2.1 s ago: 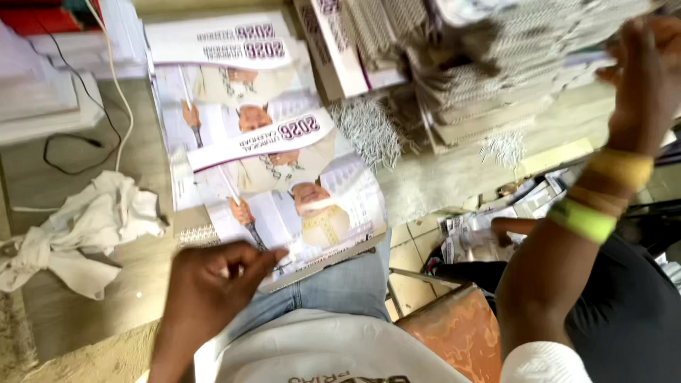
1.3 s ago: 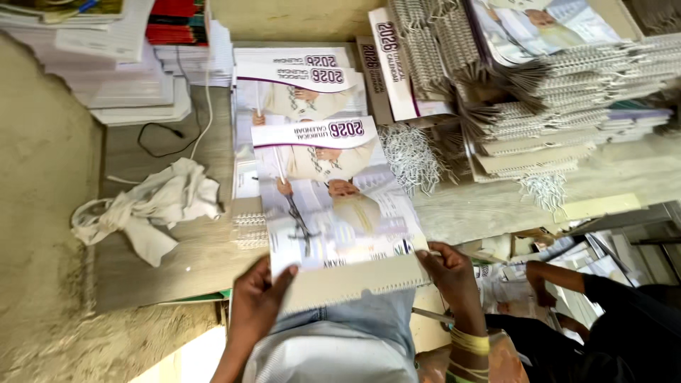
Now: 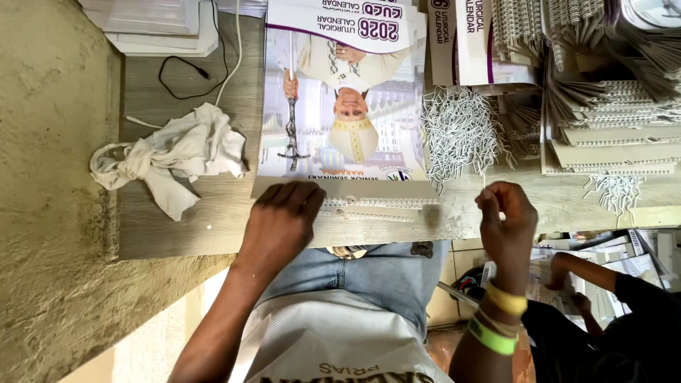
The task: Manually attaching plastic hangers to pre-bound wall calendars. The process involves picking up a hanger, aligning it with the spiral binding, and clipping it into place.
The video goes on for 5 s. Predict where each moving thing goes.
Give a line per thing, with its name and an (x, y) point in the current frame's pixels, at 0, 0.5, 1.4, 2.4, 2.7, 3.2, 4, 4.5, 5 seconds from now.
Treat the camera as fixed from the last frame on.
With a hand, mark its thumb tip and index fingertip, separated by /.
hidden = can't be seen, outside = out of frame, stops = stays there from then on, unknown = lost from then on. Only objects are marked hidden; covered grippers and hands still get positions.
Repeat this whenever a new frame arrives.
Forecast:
2026 spiral-bound wall calendar: (343, 104) (341, 113) (370, 129) (345, 133) (342, 139) (342, 140) (350, 104) (344, 87) (351, 95)
white plastic hanger: (484, 181) (372, 201) (355, 206) (366, 212) (371, 215) (374, 215) (359, 159) (350, 124) hidden
left hand: (311, 196)/(318, 197) (318, 192)/(321, 200) (346, 201)/(342, 203) (351, 211)/(358, 215) (354, 214)/(360, 218) (360, 210)/(362, 216) (335, 169)/(330, 165) (293, 117)/(308, 130) (332, 160)/(332, 169)
right hand: (483, 192)/(481, 194) (401, 202)/(395, 206) (386, 211)/(375, 208) (374, 205)/(371, 213) (376, 207)/(372, 215) (377, 208)/(376, 213) (444, 183)/(455, 187) (475, 192)/(470, 193) (454, 188)/(453, 182)

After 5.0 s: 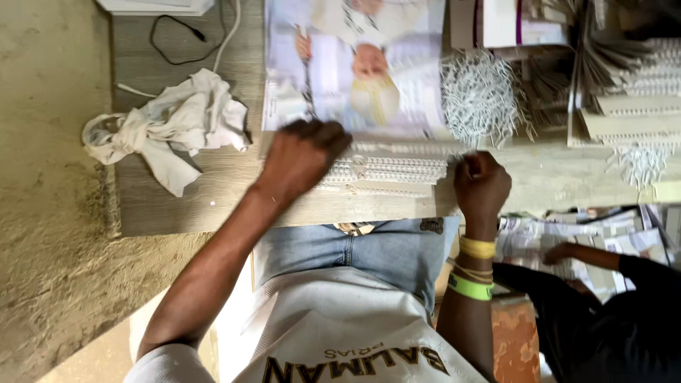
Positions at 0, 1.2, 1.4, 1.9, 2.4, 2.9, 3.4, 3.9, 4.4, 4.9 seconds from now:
2026 spiral-bound wall calendar: hidden (355, 144) (348, 145) (341, 152) (347, 150) (350, 158) (350, 155) (354, 156) (383, 165) (361, 161)
white plastic hanger: hidden hidden (387, 179) (353, 188) (361, 189) (383, 201) (386, 195) (390, 195) (398, 204) (391, 202)
left hand: (336, 137)/(336, 147) (333, 172)/(339, 170) (328, 181)/(334, 183) (321, 181)/(328, 182) (326, 183)/(332, 187) (363, 195)/(362, 211) (355, 190)/(363, 206) (375, 188)/(379, 198) (400, 202)/(386, 205) (376, 191)/(373, 200)
right hand: (464, 166)/(464, 159) (482, 151)/(479, 151) (419, 178)/(414, 181) (372, 188)/(370, 192) (374, 191)/(385, 183) (389, 188)/(389, 197) (395, 184)/(393, 195) (397, 187)/(392, 195) (402, 195)/(396, 197) (393, 191)/(393, 194)

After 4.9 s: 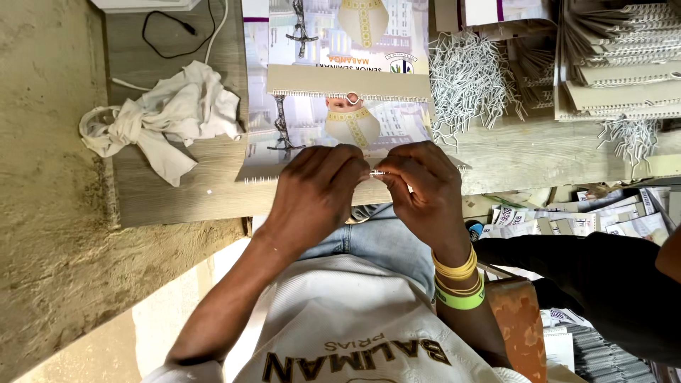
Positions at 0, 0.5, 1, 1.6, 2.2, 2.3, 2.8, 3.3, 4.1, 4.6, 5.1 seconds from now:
2026 spiral-bound wall calendar: (349, 45) (349, 45) (349, 45) (349, 45) (349, 45) (349, 45) (349, 45) (349, 45) (349, 45) outside (354, 32)
2026 spiral-bound wall calendar: (343, 130) (336, 128) (337, 124) (356, 100) (346, 105) (351, 102) (349, 108) (359, 102) (365, 96) (383, 92) hidden
white plastic hanger: (376, 173) (373, 169) (360, 154) (363, 138) (365, 127) (374, 120) hidden hidden hidden hidden hidden
white plastic hanger: hidden hidden hidden hidden hidden (459, 148) hidden hidden hidden (354, 144) (361, 145)
left hand: (360, 162)/(359, 172) (373, 165)/(369, 166) (338, 152)/(340, 155) (331, 127)/(328, 133) (323, 142)/(322, 129) (324, 142)/(325, 120) (313, 136)/(325, 132) (308, 136)/(315, 134) (356, 130)/(360, 128) (361, 60)/(393, 44) (346, 128)/(353, 132)
right hand: (378, 163)/(378, 167) (374, 163)/(373, 167) (374, 152)/(376, 154) (464, 141)/(468, 138) (464, 137)/(462, 137) (473, 134)/(470, 136) (378, 147)/(375, 154) (382, 146)/(381, 153) (373, 145)/(372, 149) stops

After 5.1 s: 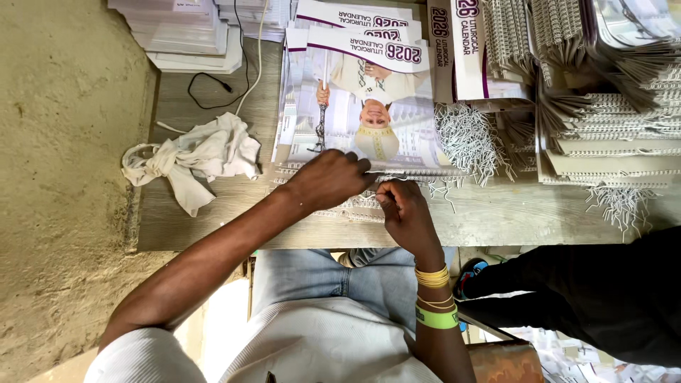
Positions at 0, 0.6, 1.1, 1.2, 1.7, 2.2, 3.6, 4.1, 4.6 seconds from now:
2026 spiral-bound wall calendar: (367, 104) (382, 122) (333, 100) (343, 101) (390, 114) (362, 96) (359, 108) stops
2026 spiral-bound wall calendar: hidden (295, 122) (295, 122) (295, 122) (295, 122) (295, 122) (295, 122) (342, 171) (333, 176)
white plastic hanger: (367, 195) hidden hidden hidden hidden hidden (396, 210) (376, 210) (357, 214)
left hand: (355, 179)/(361, 182) (388, 186)/(388, 186) (342, 174)/(347, 177) (357, 176)/(361, 180) (356, 177)/(357, 178) (364, 167)/(365, 168) (334, 225)/(343, 216) (331, 214)/(335, 207) (331, 210)/(332, 209)
right hand: (378, 196)/(378, 200) (394, 197)/(390, 202) (375, 191)/(377, 197) (379, 192)/(380, 198) (378, 192)/(377, 201) (375, 187)/(378, 193) (413, 206)/(415, 210) (395, 211)/(397, 213) (372, 216)/(375, 219)

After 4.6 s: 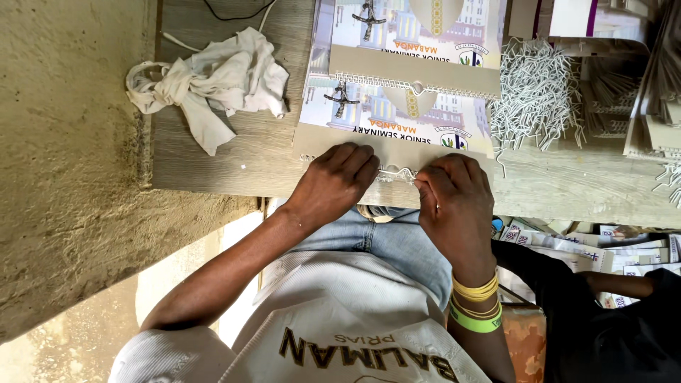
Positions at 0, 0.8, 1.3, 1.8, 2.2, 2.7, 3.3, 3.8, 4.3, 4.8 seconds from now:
2026 spiral-bound wall calendar: (396, 130) (385, 129) (403, 113) (406, 123) (397, 124) (397, 121) (415, 122) (401, 109) (398, 114) (398, 114)
2026 spiral-bound wall calendar: hidden hidden hidden hidden hidden hidden (426, 166) (426, 166) (405, 159) (400, 160)
white plastic hanger: (400, 171) (373, 160) (406, 165) (432, 171) (432, 173) hidden hidden (408, 126) (403, 142) (403, 142)
white plastic hanger: hidden hidden hidden hidden hidden hidden hidden (505, 173) (434, 172) (419, 167)
left hand: (369, 163)/(370, 161) (350, 150)/(352, 152) (383, 155)/(385, 162) (413, 162)/(410, 160) (417, 164)/(411, 161) (429, 164)/(421, 169) (379, 143)/(381, 160) (381, 141)/(382, 135) (383, 161)/(389, 160) (388, 159)/(387, 165)
right hand: (418, 175)/(422, 180) (391, 165)/(390, 172) (422, 160)/(423, 164) (429, 165)/(428, 167) (429, 164)/(428, 167) (428, 164)/(432, 151) (513, 162)/(529, 153) (521, 177)/(518, 177) (461, 172)/(456, 173) (440, 168)/(438, 172)

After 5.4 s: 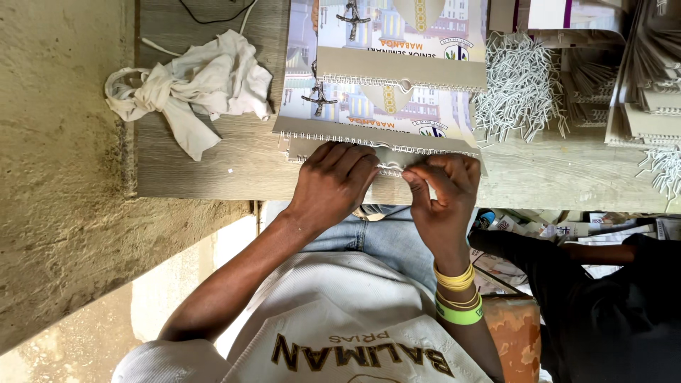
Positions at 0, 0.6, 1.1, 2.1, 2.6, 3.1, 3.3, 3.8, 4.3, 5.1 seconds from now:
2026 spiral-bound wall calendar: (404, 43) (404, 43) (404, 43) (404, 43) (404, 43) (404, 43) (404, 43) (417, 24) (402, 19) outside
2026 spiral-bound wall calendar: (380, 117) (380, 117) (380, 117) (380, 117) (380, 117) (392, 112) (386, 112) (408, 99) (396, 106) (411, 113)
2026 spiral-bound wall calendar: (387, 160) (383, 152) (392, 149) (384, 144) (383, 148) (370, 135) (372, 137) (400, 110) (396, 117) (411, 140)
white plastic hanger: (383, 146) (383, 146) (383, 146) hidden hidden (406, 126) (407, 126) (408, 126) (410, 126) hidden
white plastic hanger: (392, 166) (380, 160) (406, 161) (418, 160) hidden hidden hidden hidden hidden hidden
white plastic hanger: hidden hidden hidden hidden hidden hidden hidden hidden (510, 178) (509, 159)
left hand: (376, 159)/(372, 162) (362, 149)/(358, 153) (388, 153)/(390, 159) (402, 146)/(399, 156) (414, 166)/(415, 151) (403, 168)/(381, 149) (397, 164)/(361, 157) (392, 145)/(395, 128) (388, 159)/(371, 119) (373, 109)/(345, 83)
right hand: (408, 167)/(410, 171) (385, 175)/(396, 162) (409, 158)/(408, 159) (416, 153)/(416, 154) (412, 159)/(412, 158) (407, 138)/(405, 138) (450, 159)/(449, 161) (466, 173)/(467, 173) (527, 189)/(526, 188) (515, 165)/(519, 160)

